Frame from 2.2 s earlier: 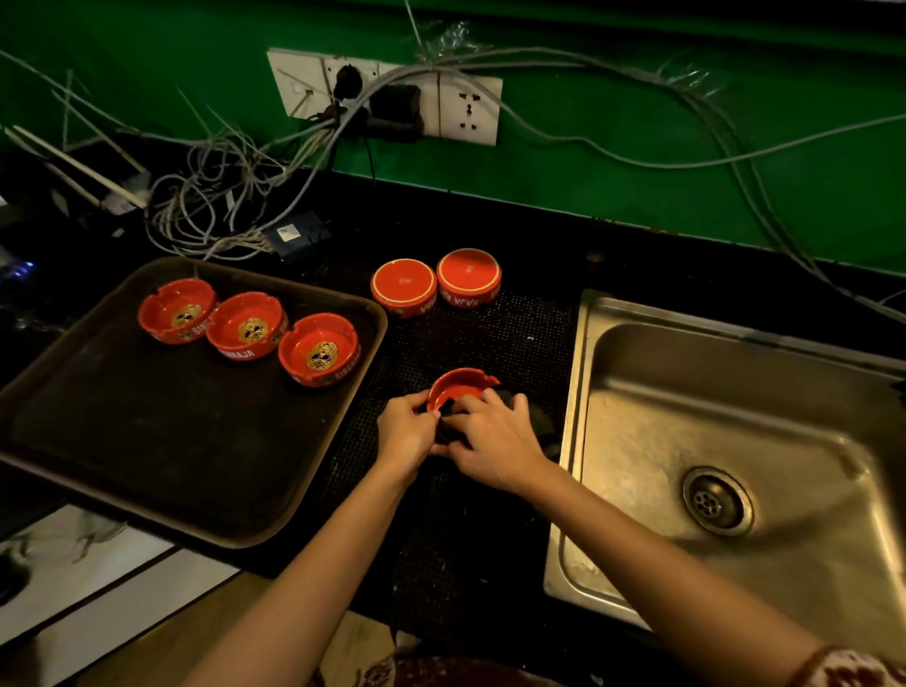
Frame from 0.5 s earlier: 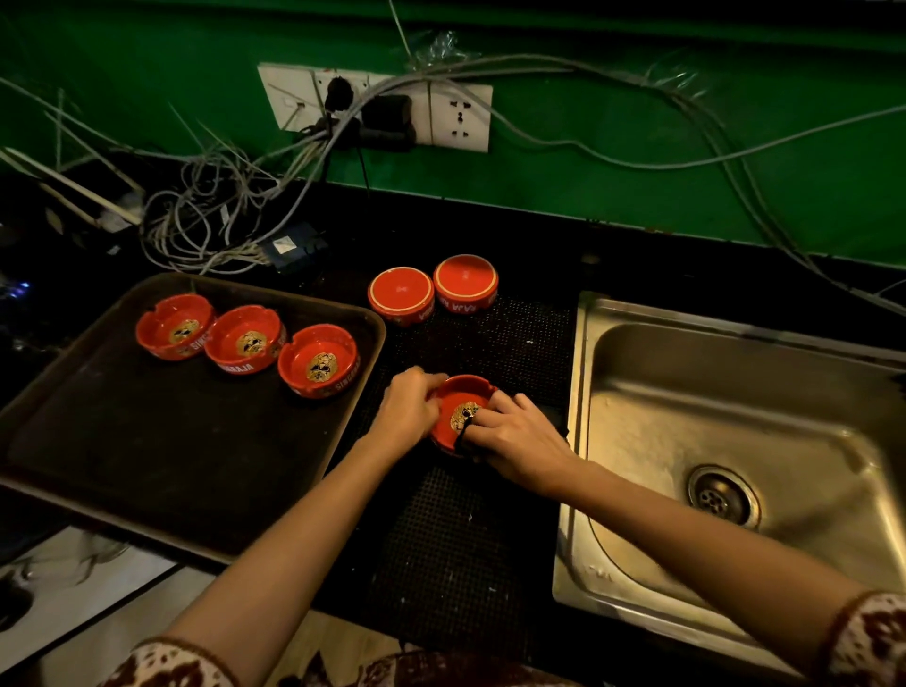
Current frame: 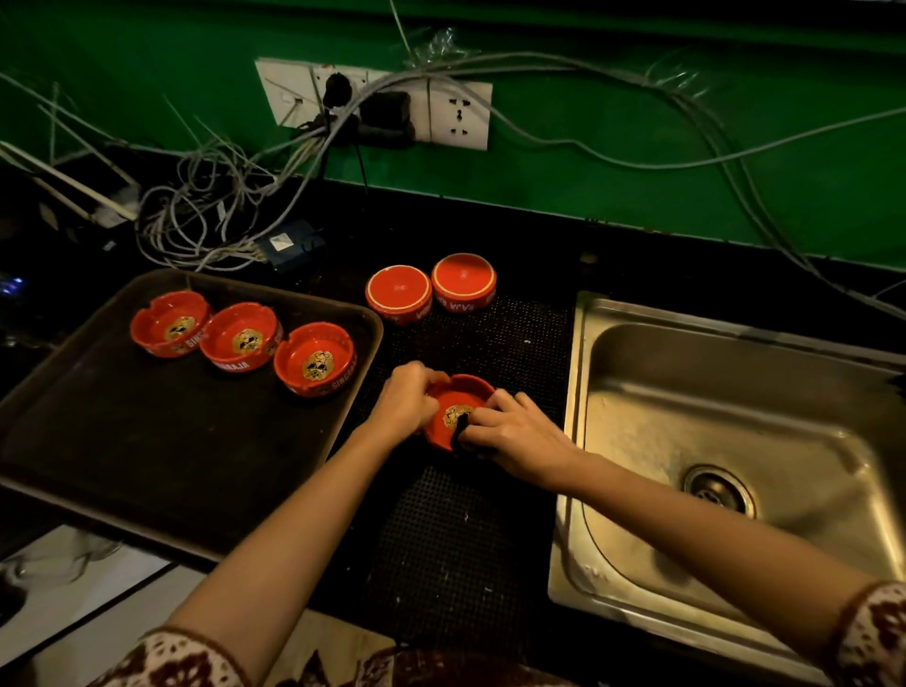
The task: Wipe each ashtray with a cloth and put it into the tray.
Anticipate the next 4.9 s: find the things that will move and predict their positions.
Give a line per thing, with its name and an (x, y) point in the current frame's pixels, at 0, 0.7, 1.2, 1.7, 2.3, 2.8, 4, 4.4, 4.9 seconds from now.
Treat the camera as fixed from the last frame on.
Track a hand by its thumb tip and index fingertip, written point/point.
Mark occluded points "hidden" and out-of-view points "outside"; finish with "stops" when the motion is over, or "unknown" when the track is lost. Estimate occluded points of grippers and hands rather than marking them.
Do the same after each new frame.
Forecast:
red ashtray: (460, 411) (461, 405) (463, 410) (461, 410) (461, 412) (459, 412) (97, 395) stops
dark green-grey cloth: (469, 435) (469, 429) (485, 429) (468, 420) (561, 403) (519, 447) (156, 430) (158, 429) (314, 391)
left hand: (431, 398)/(447, 377) (430, 402)/(437, 391) (439, 410)/(440, 376) (433, 415)/(438, 406) (438, 409)/(445, 409) (425, 424)/(435, 417) (60, 410)/(64, 409) (58, 400)/(52, 382) (291, 319)/(300, 301)
right hand: (476, 454)/(461, 437) (483, 438)/(460, 425) (498, 423)/(468, 413) (473, 428)/(454, 412) (491, 427)/(476, 418) (485, 402)/(512, 397) (125, 383)/(157, 367) (123, 386)/(156, 372) (290, 343)/(307, 343)

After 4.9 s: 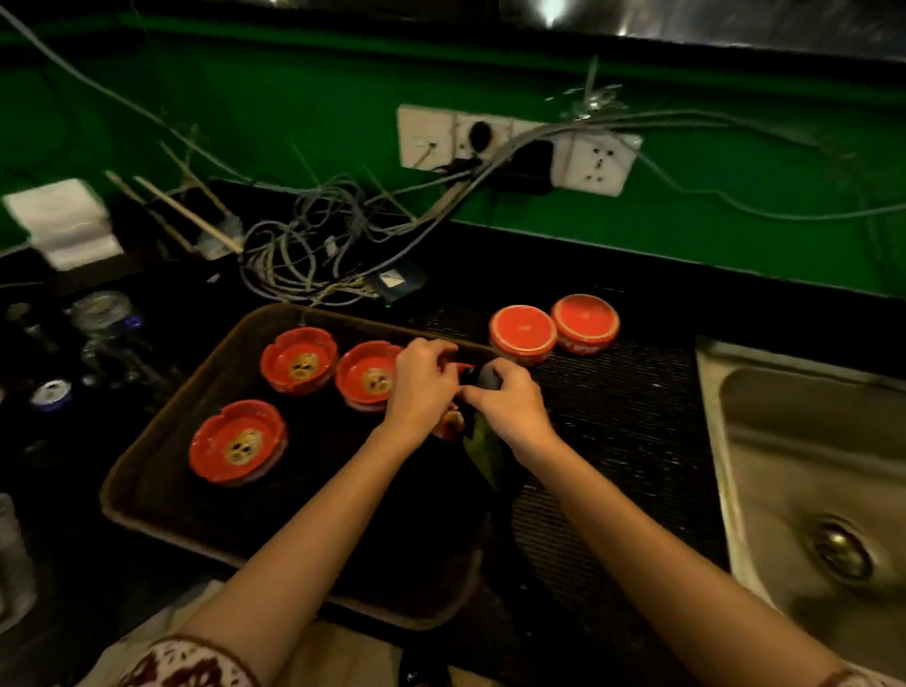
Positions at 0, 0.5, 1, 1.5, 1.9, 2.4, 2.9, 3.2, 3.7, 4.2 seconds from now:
red ashtray: (522, 333) (526, 333) (522, 333) (545, 335) (623, 431) (636, 451) (641, 457) (639, 459) (667, 478) (679, 486)
dark green-grey cloth: (484, 439) (582, 405) (536, 395) (563, 405) (668, 415) (663, 438) (654, 457) (653, 436) (664, 435) (714, 458)
left hand: (448, 363)/(452, 344) (512, 332)/(490, 307) (512, 335)/(504, 316) (536, 333)/(532, 326) (624, 433)/(625, 421) (622, 439)/(639, 437) (610, 450)/(628, 449) (617, 451)/(625, 453) (685, 472)/(665, 458) (694, 496)/(664, 444)
right hand: (458, 389)/(474, 389) (570, 353)/(582, 350) (553, 344)/(565, 347) (571, 355)/(584, 356) (653, 393)/(660, 377) (679, 465)/(654, 421) (665, 483)/(639, 444) (665, 442)/(649, 410) (684, 451)/(650, 434) (712, 461)/(690, 434)

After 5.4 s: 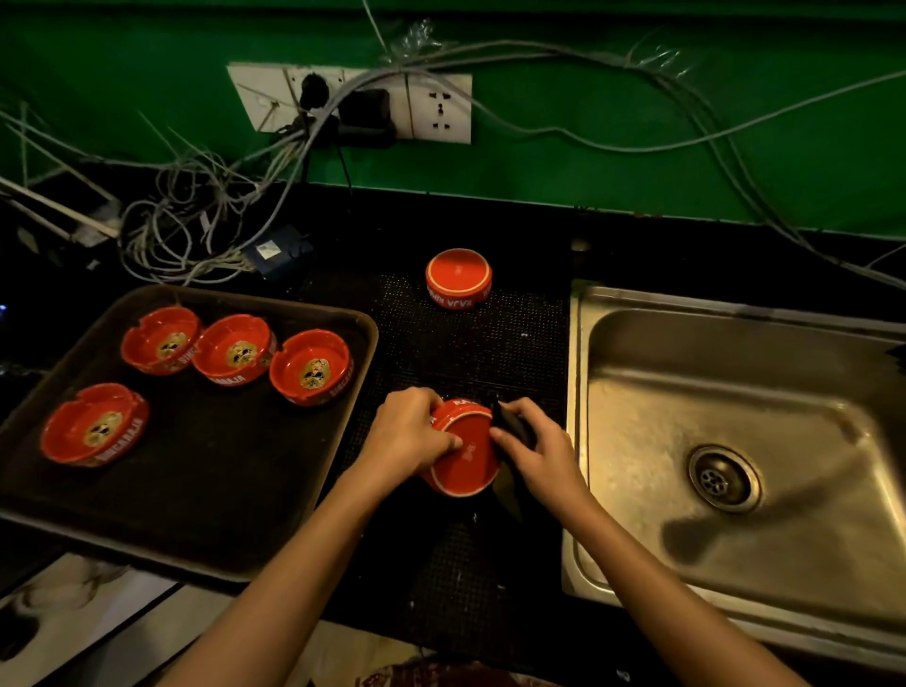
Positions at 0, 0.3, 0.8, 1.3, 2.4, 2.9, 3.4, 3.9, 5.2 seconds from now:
red ashtray: (462, 448) (473, 421) (469, 422) (453, 427) (480, 395) (477, 383) (484, 396) (485, 391) (490, 389)
dark green-grey cloth: (512, 446) (506, 397) (528, 434) (503, 446) (525, 430) (512, 411) (506, 393) (506, 394) (559, 432)
left hand: (464, 441)/(446, 407) (477, 423)/(461, 394) (470, 434)/(453, 398) (454, 420)/(437, 387) (475, 401)/(467, 403) (474, 384)/(466, 389) (484, 393)/(469, 395) (473, 376)/(469, 387) (488, 402)/(490, 370)
right hand: (489, 430)/(493, 416) (490, 406)/(481, 376) (496, 412)/(509, 386) (482, 421)/(486, 404) (520, 392)/(520, 377) (507, 399)/(513, 369) (514, 395)/(500, 380) (512, 403)/(497, 383) (533, 381)/(526, 371)

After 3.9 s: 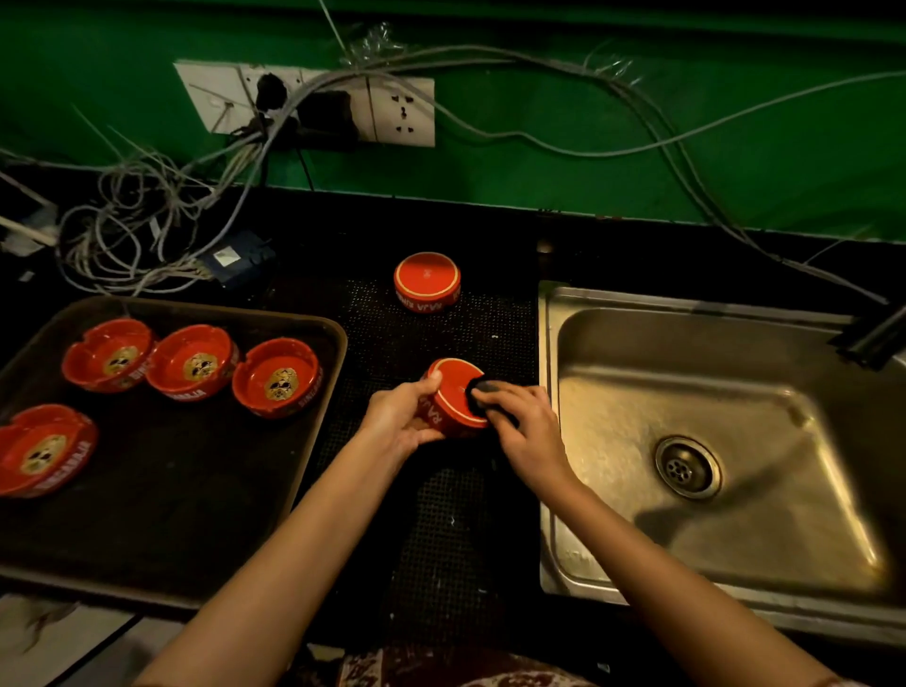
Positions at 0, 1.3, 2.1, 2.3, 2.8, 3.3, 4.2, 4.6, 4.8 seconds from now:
red ashtray: (457, 395) (463, 393) (447, 422) (447, 422) (449, 419) (449, 420) (445, 409) (456, 395) (454, 399)
dark green-grey cloth: (478, 397) (532, 432) (510, 436) (480, 394) (450, 412) (458, 414) (440, 431) (461, 418) (453, 423)
left hand: (446, 380)/(442, 392) (462, 406)/(462, 374) (419, 426)/(390, 401) (420, 426)/(422, 407) (430, 429)/(443, 420) (427, 427)/(440, 412) (421, 396)/(433, 385) (448, 395)/(452, 399) (434, 389)/(438, 392)
right hand: (485, 406)/(470, 387) (505, 383)/(498, 374) (482, 405)/(488, 372) (476, 402)/(465, 360) (457, 424)/(448, 402) (467, 430)/(450, 408) (454, 462)/(439, 430) (464, 430)/(452, 403) (460, 445)/(449, 420)

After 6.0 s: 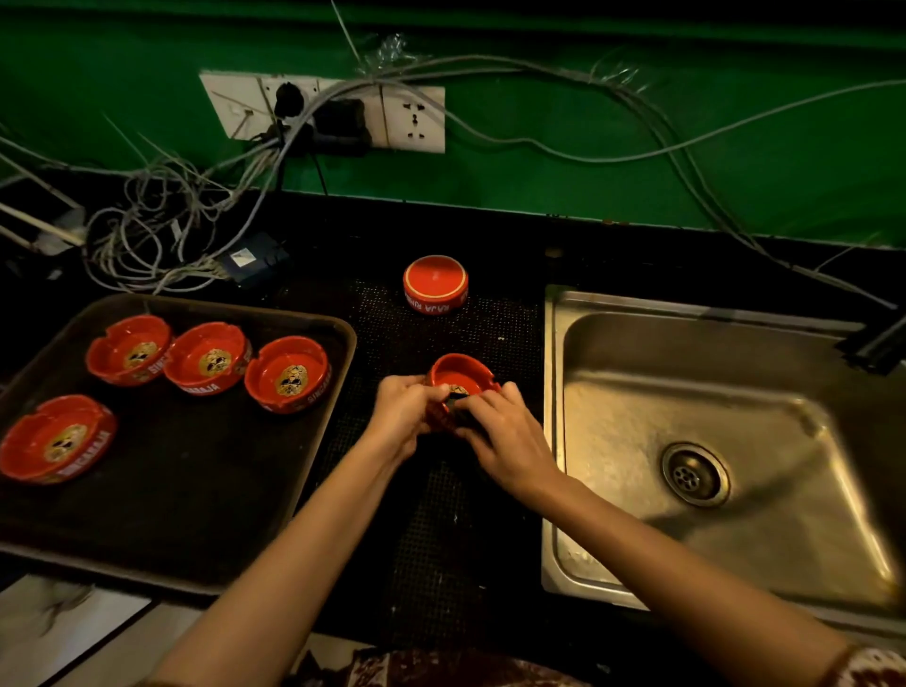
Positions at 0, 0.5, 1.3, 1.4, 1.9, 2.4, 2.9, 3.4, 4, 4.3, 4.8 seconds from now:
red ashtray: (462, 390) (457, 393) (447, 405) (448, 412) (458, 401) (455, 400) (458, 400) (461, 387) (410, 384) (297, 383) (189, 448)
dark green-grey cloth: (459, 409) (448, 407) (466, 415) (469, 416) (448, 409) (450, 408) (454, 415) (503, 418) (473, 403) (361, 375) (225, 445)
left hand: (444, 390)/(449, 388) (435, 385)/(446, 390) (430, 376)/(445, 381) (437, 385)/(452, 390) (440, 379)/(452, 392) (435, 382)/(450, 386) (439, 385)/(449, 396) (430, 363)/(441, 376) (373, 399)/(381, 377) (260, 429)/(243, 384) (137, 512)/(118, 475)
right hand: (465, 429)/(458, 407) (454, 424)/(447, 408) (476, 446)/(458, 429) (489, 437)/(467, 429) (471, 427)/(435, 413) (466, 428)/(433, 410) (444, 438)/(433, 402) (478, 393)/(470, 371) (433, 375)/(416, 354) (324, 350)/(319, 335) (191, 420)/(201, 407)

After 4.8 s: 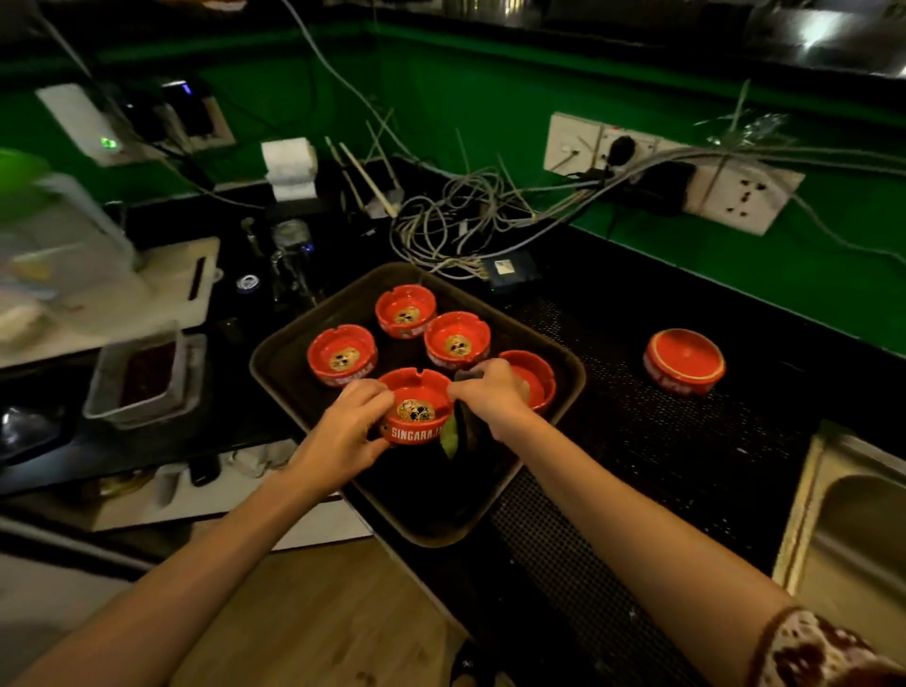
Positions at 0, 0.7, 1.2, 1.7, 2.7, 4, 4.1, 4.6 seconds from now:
red ashtray: (413, 405) (385, 404) (379, 394) (365, 394) stops
red ashtray: (684, 361) (684, 361) (684, 361) (677, 357) (678, 375) (651, 467) (650, 478) (659, 493)
dark green-grey cloth: (457, 422) (411, 406) (439, 404) (693, 409) (721, 405) (702, 446) (711, 464) (729, 517)
left hand: (386, 442)/(393, 409) (355, 436)/(363, 415) (396, 420)/(393, 395) (659, 377)/(659, 350) (693, 362)/(700, 351) (690, 512)/(690, 487) (683, 524)/(676, 494) (685, 516)/(691, 496)
right hand: (445, 390)/(453, 383) (408, 385)/(415, 367) (429, 379)/(439, 359) (691, 377)/(713, 365) (721, 374)/(744, 367) (701, 457)/(691, 439) (712, 453)/(702, 437) (747, 470)/(742, 447)

